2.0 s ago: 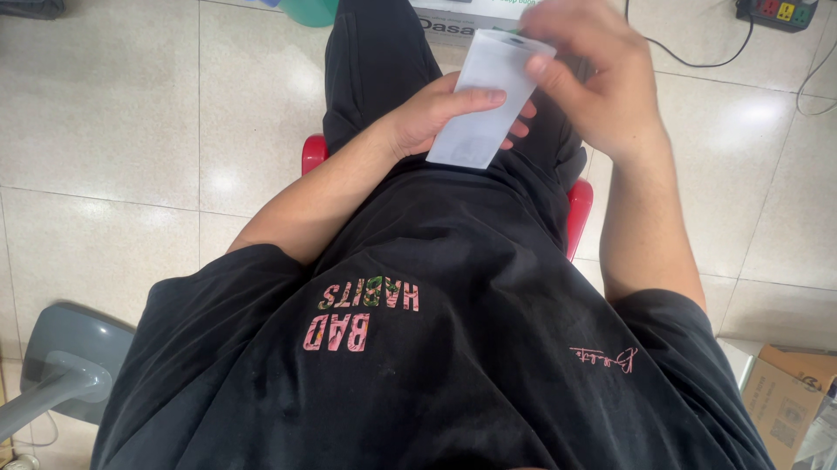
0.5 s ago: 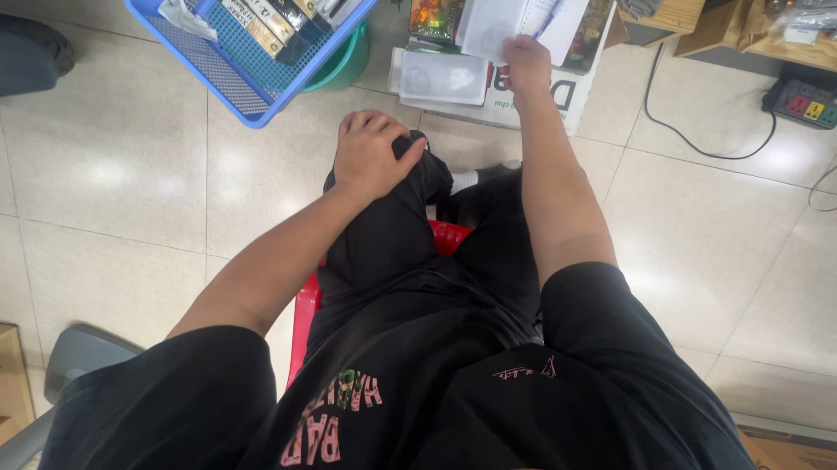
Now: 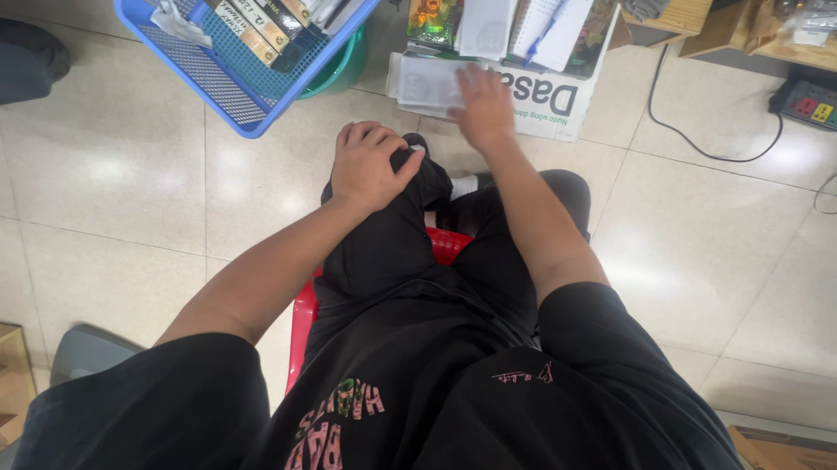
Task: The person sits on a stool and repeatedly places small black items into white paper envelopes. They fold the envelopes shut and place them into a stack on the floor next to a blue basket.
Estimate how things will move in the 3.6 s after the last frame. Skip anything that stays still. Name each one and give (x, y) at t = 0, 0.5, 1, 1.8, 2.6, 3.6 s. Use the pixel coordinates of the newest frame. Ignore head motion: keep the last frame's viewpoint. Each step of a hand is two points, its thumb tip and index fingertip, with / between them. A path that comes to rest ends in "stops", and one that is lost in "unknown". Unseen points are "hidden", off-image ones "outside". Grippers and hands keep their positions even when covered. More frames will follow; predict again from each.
white paper envelope: (438, 84) (441, 86) (450, 81) (464, 139) (485, 156) (495, 155)
left hand: (425, 158)/(409, 156) (424, 154)/(409, 153) (422, 151)/(407, 151) (444, 136)/(428, 129) (446, 135)/(458, 131) (458, 137)/(466, 133)
right hand: (452, 110)/(463, 68) (468, 112)/(464, 61) (474, 119)/(481, 65) (479, 173)/(495, 113) (541, 169)/(549, 158) (546, 163)/(550, 157)

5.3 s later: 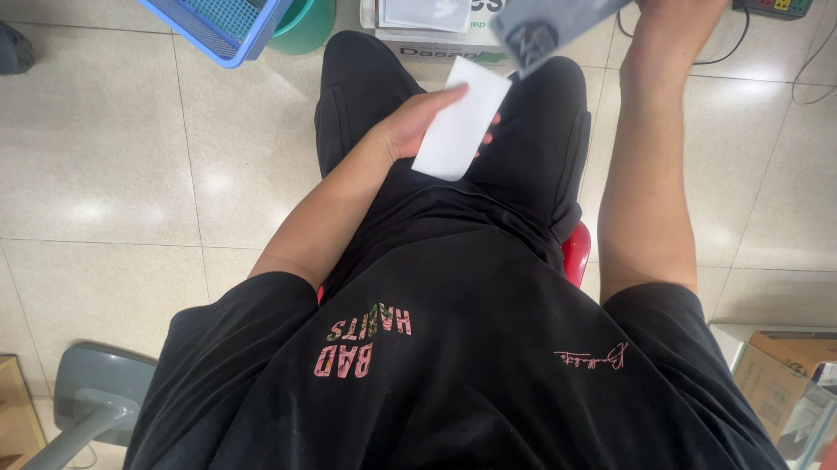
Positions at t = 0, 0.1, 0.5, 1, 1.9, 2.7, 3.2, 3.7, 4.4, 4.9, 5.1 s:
white paper envelope: (460, 120) (455, 124) (445, 84) (458, 90) (458, 90) (457, 91) (456, 140) (454, 146) (454, 150) (457, 169) (454, 173)
translucent plastic sleeve with black logo: hidden hidden (460, 116) (470, 123) (468, 125) (473, 119) (491, 93) (468, 82) (463, 79) (454, 161) (451, 165)
black glass screen protector: hidden hidden hidden hidden hidden (498, 55) (502, 71) (505, 88) (505, 94) (465, 107) (465, 107)
left hand: (470, 93)/(498, 114) (456, 68)/(500, 99) (473, 100)/(497, 112) (486, 132)/(501, 123) (484, 137)/(501, 126) (484, 139)/(501, 126) (480, 121)/(498, 115) (482, 115)/(495, 113) (473, 120)/(501, 115) (456, 80)/(501, 100) (456, 78)/(507, 104)

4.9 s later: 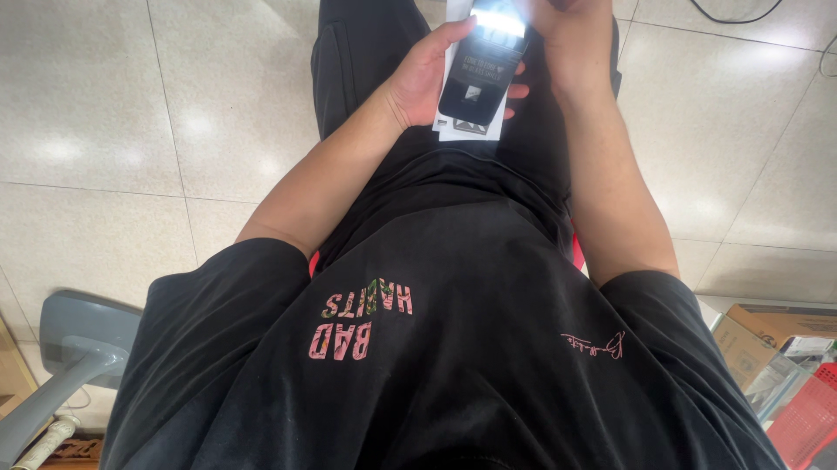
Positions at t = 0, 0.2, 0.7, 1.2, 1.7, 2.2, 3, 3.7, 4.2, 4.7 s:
white paper envelope: (468, 134) (464, 139) (460, 137) (457, 131) (442, 122) (436, 103) (445, 118) (429, 103) (440, 117) (445, 129)
black glass screen protector: (483, 63) (482, 63) (481, 57) (477, 59) (455, 60) (437, 38) (458, 55) (438, 43) (443, 58) (460, 64)
left hand: (476, 29)/(524, 56) (477, 27)/(530, 61) (454, 12)/(521, 72) (451, 11)/(515, 73) (435, 9)/(470, 38) (404, 2)/(450, 22) (447, 9)/(488, 52) (433, 21)/(469, 34) (427, 2)/(475, 39) (441, 4)/(497, 54)
right hand: outside/(528, 9) outside outside (489, 33)/(509, 12) (442, 140)/(435, 56) (426, 154)/(420, 78) (478, 52)/(497, 20) (454, 172)/(432, 101) (441, 145)/(437, 48) unknown

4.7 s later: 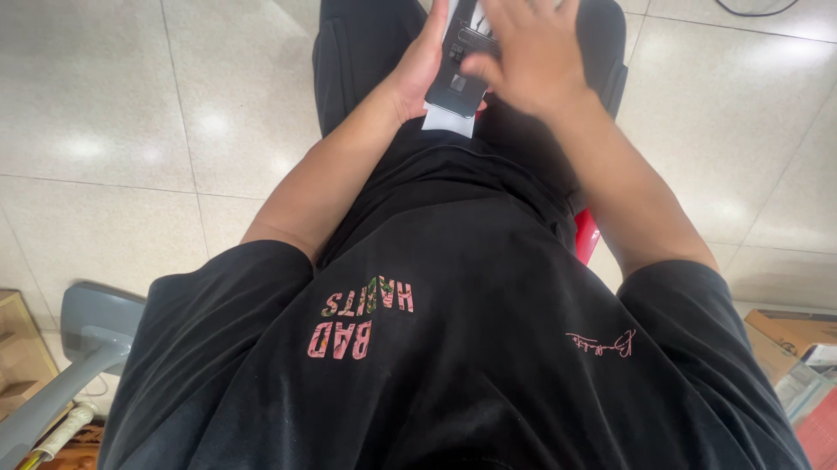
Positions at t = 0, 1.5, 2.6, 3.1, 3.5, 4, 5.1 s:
white paper envelope: (449, 121) (461, 98) (454, 112) (437, 104) (450, 115) (432, 89) (454, 25)
translucent plastic sleeve with black logo: hidden (463, 84) hidden hidden hidden hidden outside
black glass screen protector: (464, 55) (474, 29) (461, 47) (446, 35) (459, 50) (430, 13) outside
left hand: outside/(503, 44) outside/(488, 25) outside/(494, 33) outside/(467, 20) outside/(482, 23) outside outside

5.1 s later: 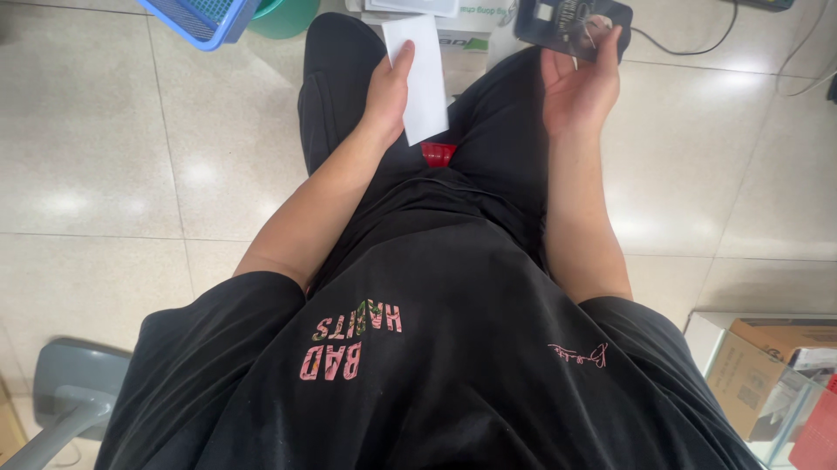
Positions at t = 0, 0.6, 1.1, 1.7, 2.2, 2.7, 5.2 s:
white paper envelope: (418, 81) (430, 98) (437, 104) hidden hidden (447, 126) (440, 167)
translucent plastic sleeve with black logo: (504, 47) (504, 47) (504, 47) hidden hidden (466, 24) (517, 325)
black glass screen protector: (572, 25) (580, 47) (564, 82) (557, 161) (552, 185) (561, 143) (619, 107)
left hand: (413, 51)/(433, 56) (431, 79)/(436, 78) (429, 84)/(428, 83) (440, 113)/(416, 112) (449, 128)/(432, 115) (462, 122)/(438, 110) (484, 168)/(478, 149)
right hand: (621, 34)/(592, 30) (617, 72)/(598, 65) (600, 98)/(582, 86) (597, 163)/(581, 151) (589, 192)/(575, 178) (596, 148)/(582, 140) (723, 87)/(713, 100)

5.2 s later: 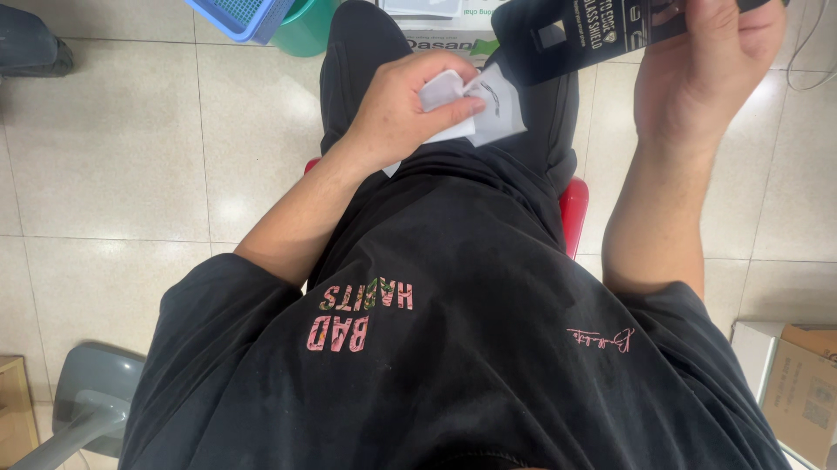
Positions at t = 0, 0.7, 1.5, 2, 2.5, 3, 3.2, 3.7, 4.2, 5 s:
white paper envelope: (441, 111) (427, 88) (425, 104) (433, 108) (435, 123) (436, 116) (436, 116) (440, 110) (414, 105) (434, 103)
translucent plastic sleeve with black logo: (493, 108) (471, 77) (476, 92) (481, 94) (485, 124) (477, 119) (474, 116) (475, 105) (505, 73) (550, 27)
black glass screen protector: (608, 26) (580, 33) (584, 37) (552, 45) (553, 61) (535, 56) (512, 56) (485, 92) (505, 73) (550, 27)
left hand: (483, 108)/(477, 91) (462, 74)/(452, 68) (452, 64)/(457, 67) (469, 80)/(470, 76) (480, 107)/(474, 106) (479, 91)/(481, 87) (478, 86)/(477, 84) (477, 74)/(480, 73) (459, 68)/(456, 49) (459, 79)/(458, 72)
right hand: outside/(700, 1) (645, 13)/(618, 13) (648, 9)/(624, 18) (612, 15)/(590, 16) (582, 29)/(566, 41) (545, 47)/(537, 58) (510, 78)/(502, 76) (494, 98)/(484, 53) (539, 55)/(533, 43) outside/(695, 6)

